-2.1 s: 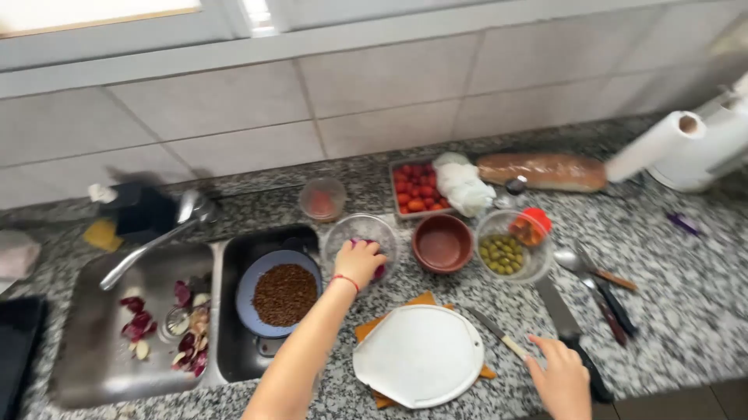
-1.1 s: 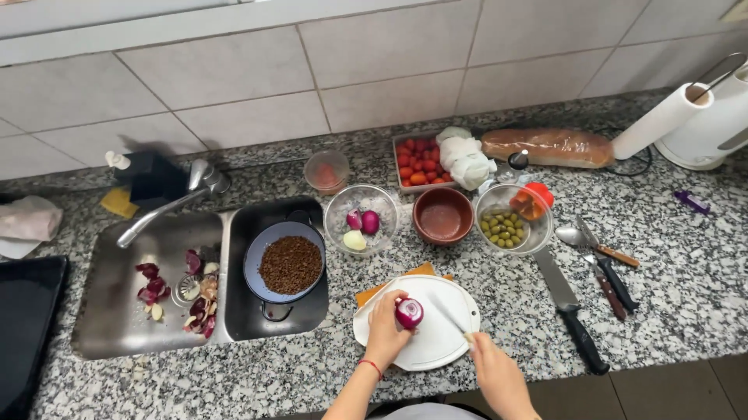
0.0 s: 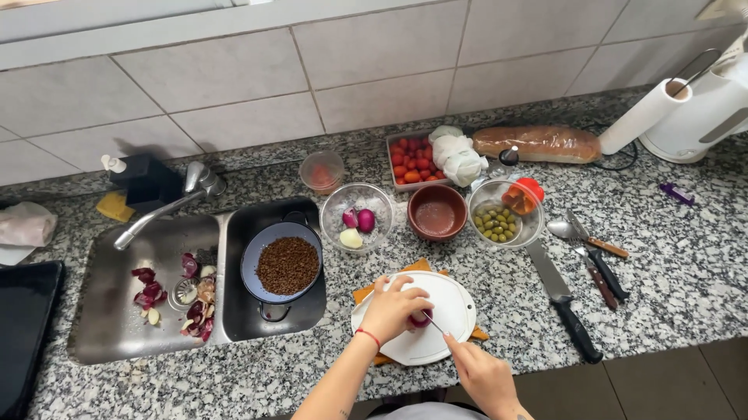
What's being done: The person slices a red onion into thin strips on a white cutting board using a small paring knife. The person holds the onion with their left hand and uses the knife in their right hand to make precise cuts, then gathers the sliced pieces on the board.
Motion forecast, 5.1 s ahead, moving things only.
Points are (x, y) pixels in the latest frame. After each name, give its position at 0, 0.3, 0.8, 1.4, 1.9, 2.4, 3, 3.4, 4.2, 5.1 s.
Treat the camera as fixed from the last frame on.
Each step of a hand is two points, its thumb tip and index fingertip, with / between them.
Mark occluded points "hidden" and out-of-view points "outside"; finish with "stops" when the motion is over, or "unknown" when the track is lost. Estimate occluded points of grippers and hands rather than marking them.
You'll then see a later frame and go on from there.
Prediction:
small paring knife with pale handle: (442, 333) (440, 332) (430, 326) (430, 325) (437, 337) (437, 339) (474, 352) (485, 343) (519, 355) (495, 344)
peeled red onion: (418, 315) (420, 314) (420, 314) (419, 313) (420, 313) (419, 311) (436, 298) stops
red onion half: hidden hidden hidden hidden hidden hidden (413, 312) (381, 314) (367, 320) (367, 320)
left hand: (412, 321)/(429, 308) (417, 323)/(428, 307) (416, 324)/(427, 310) (414, 317)/(426, 307) (414, 321)/(428, 305) (414, 324)/(427, 304) (420, 328)/(410, 300) (386, 329)/(375, 299) (430, 319)/(426, 318) (436, 322)/(447, 294)
right hand: (456, 354)/(447, 335) (458, 354)/(446, 336) (450, 349)/(433, 327) (438, 343)/(429, 326) (455, 360)/(445, 343) (456, 365)/(441, 341) (481, 369)/(482, 353) (493, 359)/(488, 353) (533, 371)/(526, 366) (509, 362)/(504, 361)

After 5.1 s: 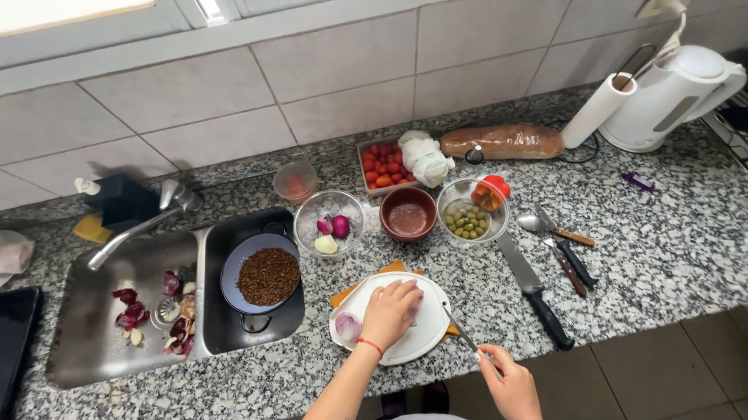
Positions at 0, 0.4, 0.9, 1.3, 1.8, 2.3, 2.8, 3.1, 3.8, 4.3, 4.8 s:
small paring knife with pale handle: (469, 339) (471, 351) (462, 353) (465, 347) (453, 345) (430, 334) (444, 334) (438, 343) (417, 328) (415, 323) (421, 339)
peeled red onion: (411, 302) (408, 305) (402, 310) (405, 308) (402, 313) stops
left hand: (411, 323)/(420, 294) (408, 307)/(404, 292) (405, 324)/(402, 296) (407, 324)/(407, 294) (398, 331)/(401, 297) (404, 327)/(400, 306) (384, 320)/(406, 300) (381, 314)/(409, 305) (394, 311)/(405, 307) stops
right hand: (481, 357)/(478, 356) (479, 366)/(477, 362) (471, 370)/(464, 364) (477, 371)/(470, 360) (465, 367)/(458, 346) (437, 352)/(430, 333) (455, 357)/(452, 337) (457, 368)/(445, 346) (440, 348)/(420, 328) (435, 346)/(418, 324) (447, 365)/(427, 342)

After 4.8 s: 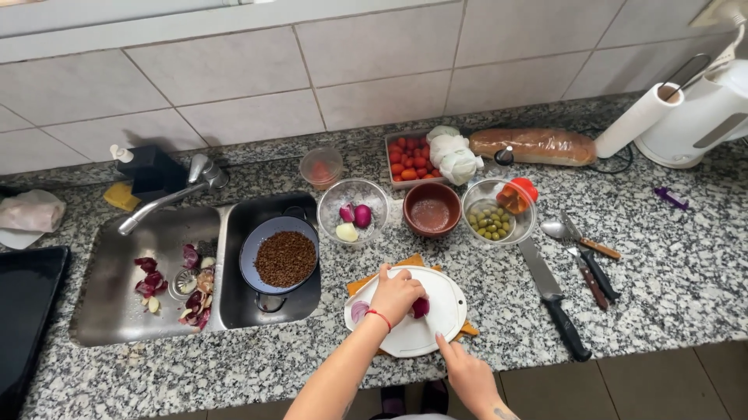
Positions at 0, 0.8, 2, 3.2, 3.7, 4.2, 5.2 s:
small paring knife with pale handle: (435, 333) (476, 338) (435, 325) (455, 328) (442, 328) (460, 327) (441, 321)
left hand: (413, 300)/(421, 299) (417, 309)/(431, 313) (408, 307)/(425, 300) (403, 304)/(419, 294) (404, 299)/(406, 299) (420, 318)/(421, 292) (423, 312)/(424, 297)
right hand: (459, 361)/(440, 336) (489, 365)/(484, 347) (448, 347)/(437, 328) (464, 351)/(458, 329) (447, 352)/(444, 328) (465, 349)/(462, 326) (448, 344)/(444, 320)

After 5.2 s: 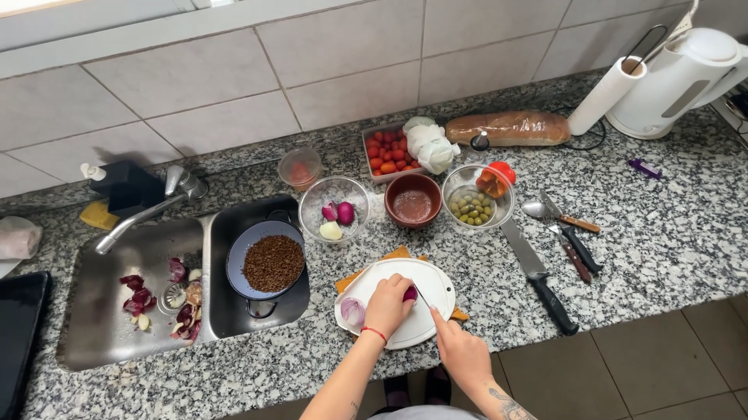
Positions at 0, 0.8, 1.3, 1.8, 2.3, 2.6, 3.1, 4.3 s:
small paring knife with pale handle: (430, 309) (422, 297) (431, 317) (425, 299) (429, 313) (428, 305) (426, 306) (421, 297)
right hand: (439, 332)/(433, 308) (430, 320)/(424, 297) (442, 342)/(436, 319) (435, 323)/(428, 302) (441, 342)/(434, 318) (439, 331)/(433, 309) (436, 332)/(431, 308) (430, 321)/(424, 299)

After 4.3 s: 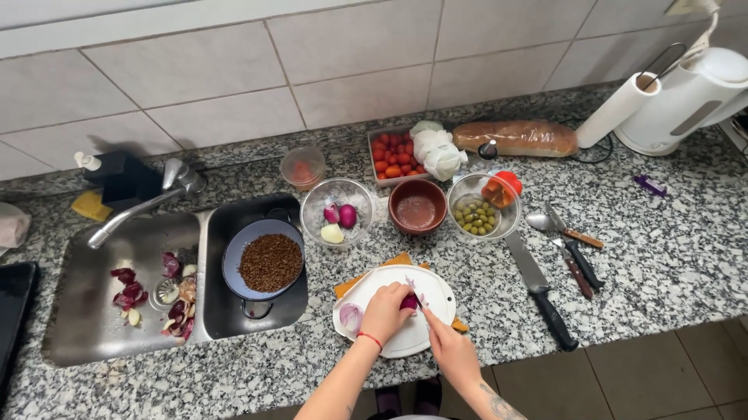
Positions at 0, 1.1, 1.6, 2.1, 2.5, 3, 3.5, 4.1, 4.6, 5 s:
right hand: (430, 332)/(424, 309) (427, 328)/(423, 306) (438, 345)/(431, 321) (437, 345)/(431, 320) (425, 328)/(420, 306) (428, 337)/(423, 316) (437, 347)/(431, 323) (428, 331)/(422, 312) (437, 347)/(432, 323) (427, 328)/(420, 307)

